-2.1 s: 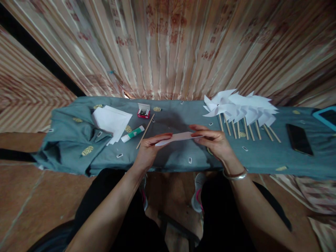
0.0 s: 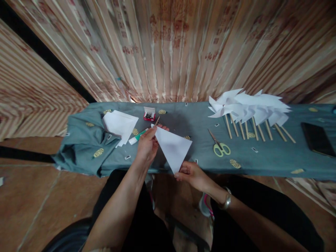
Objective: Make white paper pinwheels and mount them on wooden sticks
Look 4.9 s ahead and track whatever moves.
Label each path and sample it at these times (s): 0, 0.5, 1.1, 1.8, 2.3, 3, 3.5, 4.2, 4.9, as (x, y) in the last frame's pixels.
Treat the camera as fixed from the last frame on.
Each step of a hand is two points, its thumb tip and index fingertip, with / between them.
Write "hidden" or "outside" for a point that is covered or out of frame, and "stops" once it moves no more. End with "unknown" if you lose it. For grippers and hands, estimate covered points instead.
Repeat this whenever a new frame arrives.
white folded paper triangle: (173, 148) (183, 134) (189, 134) (189, 133) (196, 136) (193, 137) (195, 132) (187, 125) (178, 121)
left hand: (158, 124)/(160, 126) (179, 138)/(176, 136) (183, 143)/(190, 140) (199, 145)/(195, 140) (195, 134)/(193, 136) (178, 122)/(179, 126) (190, 131)/(187, 126) (186, 129)/(179, 123) (192, 131)/(185, 130)
right hand: (173, 176)/(174, 174) (193, 148)/(193, 142) (198, 143)/(196, 137) (199, 139)/(199, 132) (203, 131)/(204, 127) (200, 131)/(202, 127) (206, 126)/(205, 124) (200, 134)/(198, 131) (220, 147)/(221, 145)

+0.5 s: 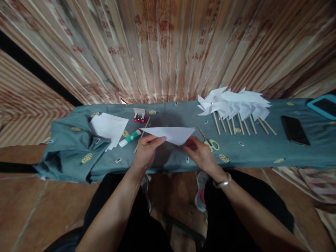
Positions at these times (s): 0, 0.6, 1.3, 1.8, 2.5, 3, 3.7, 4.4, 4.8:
white folded paper triangle: (172, 134) (178, 133) (178, 133) (185, 135) (184, 136) (185, 131) (176, 125) (167, 122) (165, 119)
left hand: (168, 138)/(165, 137) (172, 143)/(179, 139) (189, 144)/(185, 139) (185, 133)/(183, 135) (168, 122)/(169, 126) (180, 130)/(177, 126) (175, 129)/(169, 124) (181, 131)/(175, 130) (179, 128)/(174, 125)
right hand: (184, 147)/(184, 141) (186, 142)/(185, 136) (188, 137)/(189, 131) (192, 130)/(193, 126) (190, 130)/(192, 126) (194, 124)/(194, 123) (189, 133)/(188, 130) (209, 144)/(210, 142) (202, 143)/(203, 138)

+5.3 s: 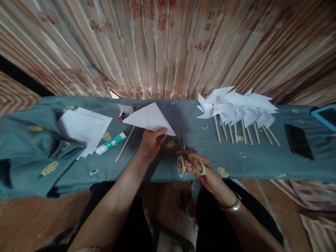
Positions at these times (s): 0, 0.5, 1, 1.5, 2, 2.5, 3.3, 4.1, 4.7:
white folded paper triangle: (151, 120) (157, 122) (158, 123) (158, 123) (159, 123) (162, 124) (161, 127) (165, 129) (167, 130)
left hand: (169, 130)/(164, 126) (175, 135)/(172, 132) (176, 136)/(173, 132) (177, 136)/(172, 131) (176, 136)/(173, 131) (178, 138)/(175, 134) (177, 134)/(174, 133) (181, 137)/(177, 136) (183, 140)/(179, 139)
right hand: (190, 159)/(179, 157) (186, 160)/(176, 156) (185, 161)/(177, 155) (183, 162)/(176, 155) (181, 164)/(176, 156) (180, 164)/(177, 156) (179, 163)/(175, 157) (181, 160)/(177, 157) (183, 157)/(179, 158)

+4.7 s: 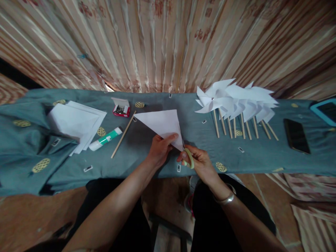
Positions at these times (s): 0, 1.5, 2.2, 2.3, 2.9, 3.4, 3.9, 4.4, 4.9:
white folded paper triangle: (164, 125) (166, 126) (167, 127) (168, 128) (169, 129) (169, 129) (171, 130) stops
left hand: (181, 135)/(177, 134) (184, 138)/(181, 140) (184, 140)/(180, 142) (185, 141)/(180, 143) (187, 143)/(183, 145) (187, 144)/(182, 143) (188, 144)/(184, 145) (187, 144)/(183, 145) (188, 147)/(183, 142)
right hand: (180, 153)/(176, 154) (181, 152)/(177, 149) (180, 153)/(176, 146) (181, 152)/(177, 146) (181, 152)/(177, 146) (181, 151)/(178, 144) stops

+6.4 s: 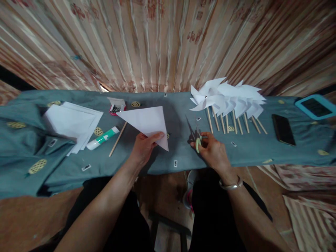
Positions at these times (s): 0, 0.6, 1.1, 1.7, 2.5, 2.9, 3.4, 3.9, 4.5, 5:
white folded paper triangle: (149, 123) (142, 125) (143, 126) (139, 127) (150, 134) (160, 142) (167, 147) (160, 132) (150, 118) (155, 119)
thin white paper sliver: hidden hidden hidden (162, 134) (206, 135) (213, 128) hidden hidden hidden hidden
left hand: (166, 134)/(162, 130) (158, 139)/(154, 134) (152, 142)/(147, 133) (149, 142)/(144, 134) (156, 151)/(153, 141) (164, 160)/(163, 152) (158, 145)/(155, 132) (162, 141)/(160, 137) (164, 140)/(162, 137) (166, 138)/(163, 136)
right hand: (192, 142)/(197, 136) (194, 141)/(200, 134) (198, 137)/(198, 140) (168, 140)/(165, 135) (217, 139)/(214, 136) (212, 133)/(208, 128) (177, 141)/(175, 139) (177, 131)/(176, 120) (160, 145)/(163, 148) (166, 145)/(168, 148)

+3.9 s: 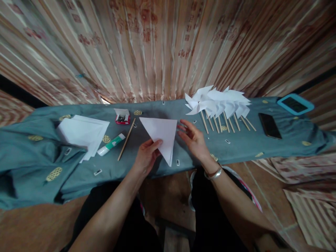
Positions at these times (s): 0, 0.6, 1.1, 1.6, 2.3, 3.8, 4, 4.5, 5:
white folded paper triangle: (163, 134) (153, 123) (157, 124) (151, 119) (147, 113) (152, 116) (151, 116) (151, 118) (154, 119)
green-handled scissors: (191, 137) (191, 137) (191, 137) (192, 136) (178, 144) (177, 143) stops
left hand: (166, 141)/(163, 139) (167, 141)/(164, 139) (169, 138)/(166, 137) (168, 131)/(163, 132) (167, 126)/(161, 124) (171, 129)/(165, 127) (171, 129)/(165, 127) (168, 125)/(164, 125) (170, 127)/(167, 128)
right hand: (177, 132)/(175, 124) (164, 145)/(167, 148) (169, 145)/(171, 149) (194, 143)/(195, 138) (180, 144)/(173, 144) (175, 148)/(171, 146) (175, 149)/(171, 146) (172, 150)/(168, 148) (171, 150)/(168, 146)

